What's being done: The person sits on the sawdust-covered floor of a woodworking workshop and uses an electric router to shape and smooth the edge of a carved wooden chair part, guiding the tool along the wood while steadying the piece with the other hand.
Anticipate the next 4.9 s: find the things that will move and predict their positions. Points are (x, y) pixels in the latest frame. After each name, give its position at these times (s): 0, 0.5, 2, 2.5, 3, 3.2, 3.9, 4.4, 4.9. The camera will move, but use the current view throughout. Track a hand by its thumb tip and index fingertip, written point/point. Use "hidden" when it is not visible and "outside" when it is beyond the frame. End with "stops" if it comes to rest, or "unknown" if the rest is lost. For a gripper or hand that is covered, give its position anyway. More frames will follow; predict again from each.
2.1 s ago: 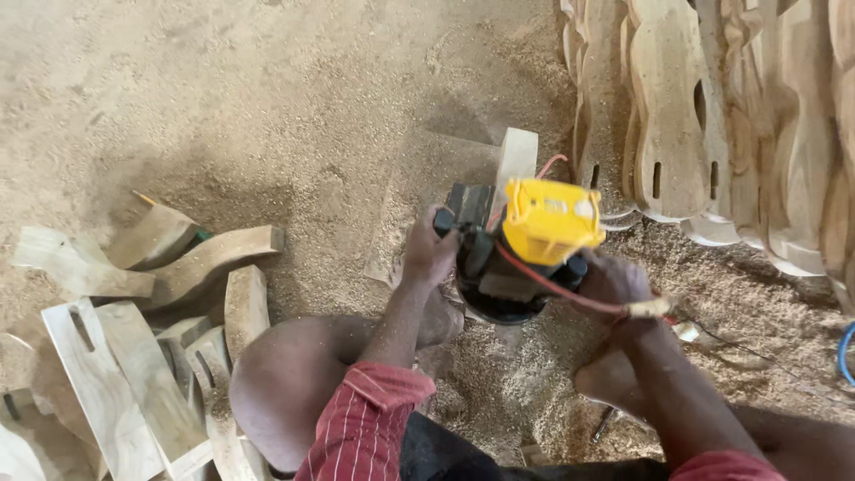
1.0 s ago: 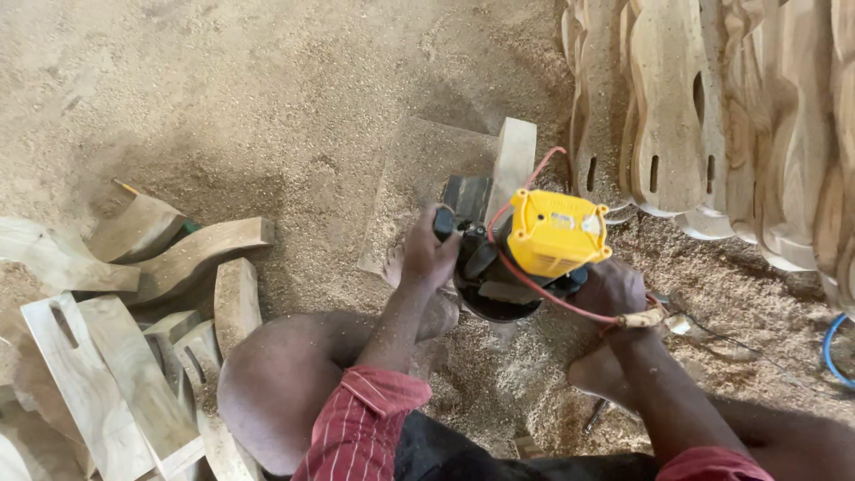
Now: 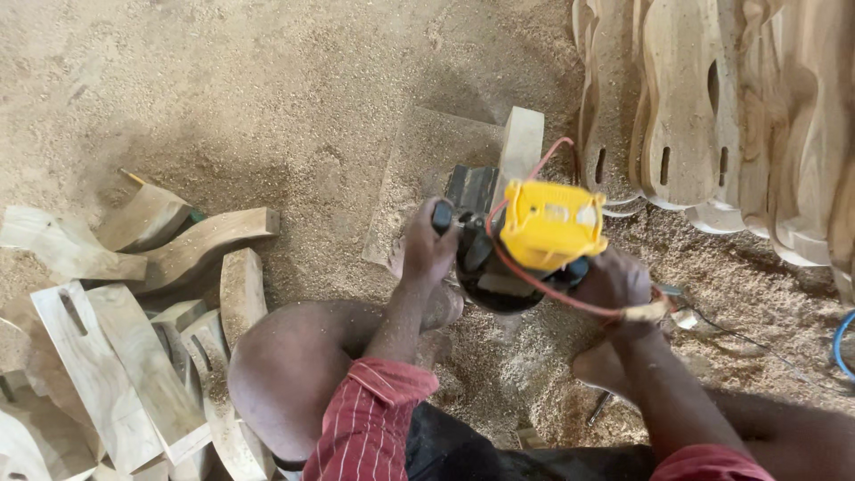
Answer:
yellow and black electric router: (526, 239) (539, 202) (543, 190) (526, 241) (539, 205) (541, 190) (532, 232) (530, 225) (540, 196)
left hand: (458, 226)/(455, 220) (474, 179)/(469, 187) (473, 168)/(468, 179) (459, 228)/(456, 219) (473, 181)/(466, 190) (474, 170)/(465, 178) (461, 216)/(460, 206) (462, 209)/(458, 196) (469, 178)/(467, 179)
right hand: (567, 259)/(570, 243) (581, 240)/(588, 229) (579, 233)/(592, 217) (554, 272)/(571, 243) (582, 247)/(587, 237) (586, 234)/(590, 217) (573, 265)/(581, 239) (578, 256)/(585, 242) (576, 230)/(581, 215)

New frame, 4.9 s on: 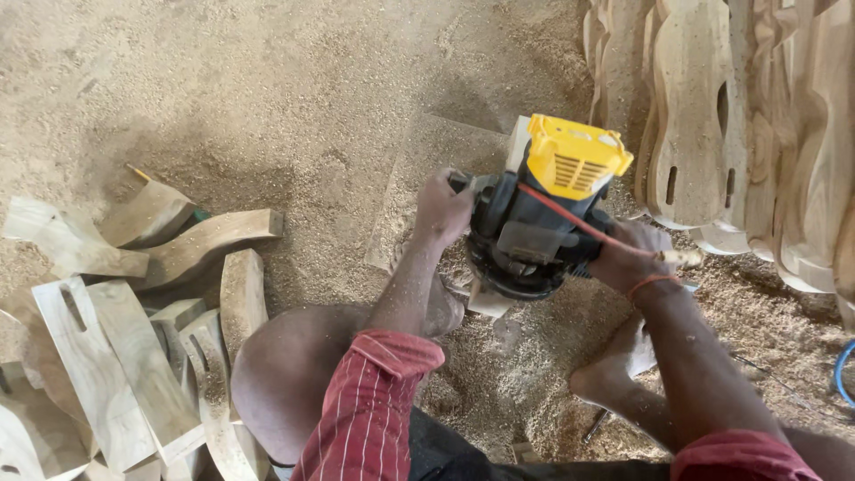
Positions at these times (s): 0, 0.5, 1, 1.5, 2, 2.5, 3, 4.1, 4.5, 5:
yellow and black electric router: (545, 210) (529, 253) (542, 214) (547, 210) (534, 256) (552, 201) (541, 222) (549, 202) (536, 240) (551, 208)
left hand: (473, 189)/(470, 190) (460, 236)/(458, 229) (469, 195)/(466, 188) (475, 188)/(471, 183) (466, 239)/(466, 226) (481, 179)/(474, 183) (470, 205)/(466, 199) (480, 181)/(477, 183) (466, 223)/(463, 210) (484, 185)/(483, 198)
right hand: (581, 247)/(587, 232) (566, 277)/(579, 265) (578, 250)/(590, 241) (586, 246)/(599, 237) (563, 287)/(579, 260) (589, 240)/(592, 222) (593, 257)/(594, 227) (588, 241)/(597, 225) (574, 264)/(581, 248) (590, 249)/(595, 234)

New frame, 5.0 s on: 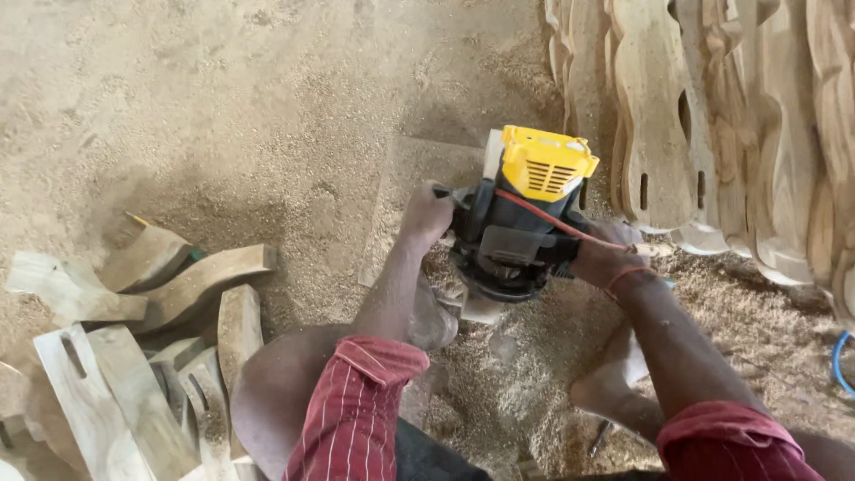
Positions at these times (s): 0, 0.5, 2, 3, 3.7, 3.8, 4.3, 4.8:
yellow and black electric router: (520, 216) (522, 205) (515, 215) (515, 210) (511, 244) (508, 233) (516, 210) (514, 242)
left hand: (454, 200)/(455, 212) (462, 181)/(459, 197) (451, 191)/(445, 198) (453, 191)/(448, 201) (444, 224)/(439, 219) (450, 201)/(439, 203) (451, 189)/(445, 195) (445, 220)/(442, 217)
right hand: (561, 252)/(565, 238) (562, 239)/(575, 232) (558, 247)/(570, 233) (550, 247)/(562, 226) (547, 272)/(546, 250) (561, 260)/(551, 244) (555, 246)/(565, 236) (560, 270)/(565, 251)

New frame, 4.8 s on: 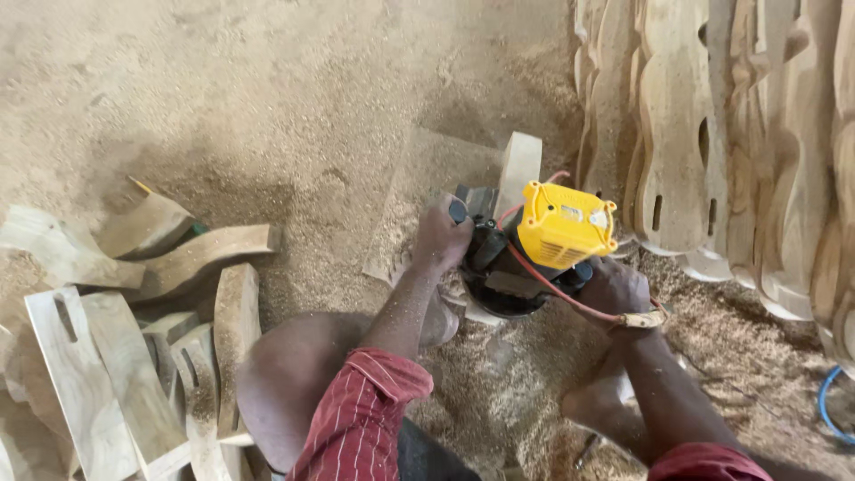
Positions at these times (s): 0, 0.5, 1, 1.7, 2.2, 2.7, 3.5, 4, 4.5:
yellow and black electric router: (534, 247) (542, 214) (533, 257) (544, 215) (533, 256) (546, 219) (533, 228) (537, 226) (533, 239)
left hand: (469, 218)/(465, 215) (476, 191)/(475, 194) (463, 232)/(463, 223) (484, 187)/(473, 192) (464, 231)/(460, 223) (486, 188)/(473, 194) (480, 189)/(469, 192) (478, 190)/(465, 198) (469, 208)/(466, 209)
right hand: (576, 280)/(582, 262) (574, 257)/(586, 243) (569, 282)/(574, 261) (576, 259)/(585, 242) (570, 280)/(575, 261) (576, 258)/(590, 249) (575, 265)/(582, 248) (574, 263)/(582, 243) (574, 268)/(572, 252)

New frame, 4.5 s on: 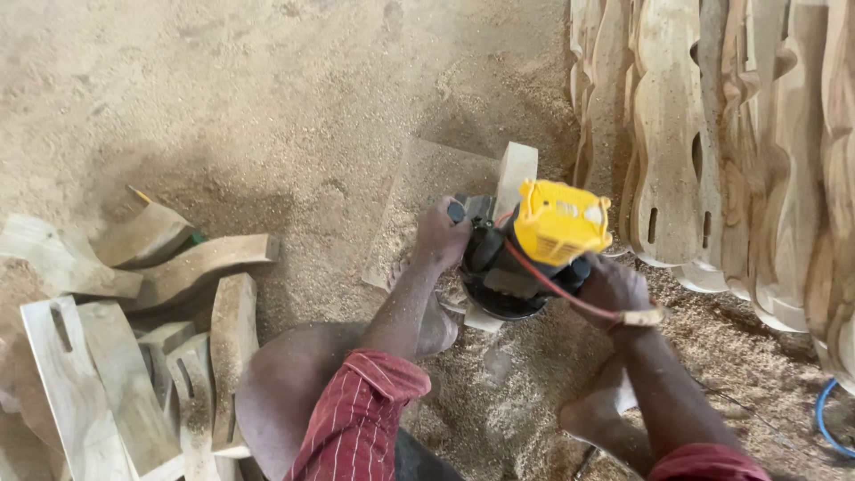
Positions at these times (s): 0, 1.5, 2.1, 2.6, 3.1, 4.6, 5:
yellow and black electric router: (532, 249) (538, 215) (527, 254) (540, 216) (536, 234) (537, 223) (536, 219)
left hand: (468, 217)/(464, 218) (473, 192)/(469, 193) (462, 224)/(460, 225) (481, 189)/(473, 192) (473, 206)/(469, 208) (481, 191)/(474, 195) (483, 185)/(471, 192)
right hand: (572, 277)/(570, 262) (572, 255)/(585, 239) (558, 276)/(563, 258) (576, 249)/(586, 239) (572, 259)/(572, 243) (576, 268)/(589, 239) (582, 254)/(591, 242)

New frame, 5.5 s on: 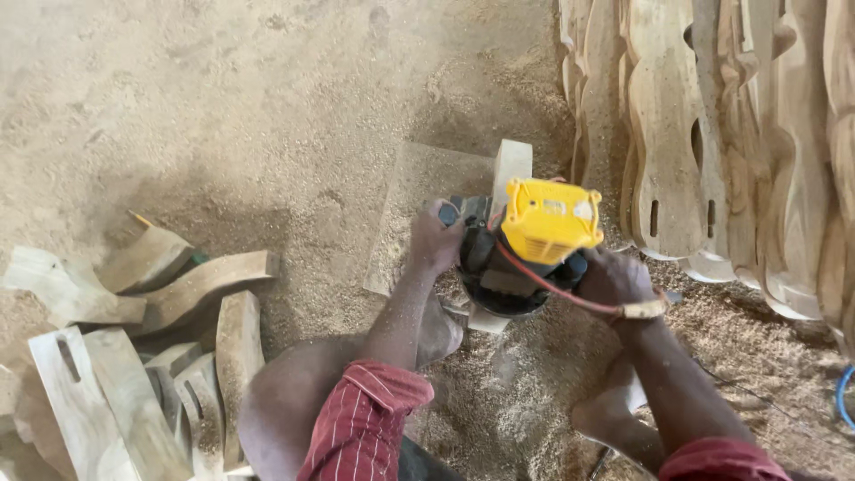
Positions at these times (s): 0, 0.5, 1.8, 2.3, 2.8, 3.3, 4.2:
yellow and black electric router: (525, 246) (533, 219) (533, 230) (529, 243) (531, 224) (531, 253) (534, 221)
left hand: (463, 218)/(458, 211) (463, 198)/(461, 199) (470, 201)/(461, 206) (464, 210)/(457, 210) (471, 197)/(457, 200) (462, 227)/(458, 219) (471, 193)/(460, 193)
right hand: (570, 273)/(570, 252) (576, 256)/(589, 243) (584, 261)/(587, 244) (572, 269)/(574, 253) (568, 256)/(581, 242) (559, 281)/(565, 258) (576, 258)/(581, 228)

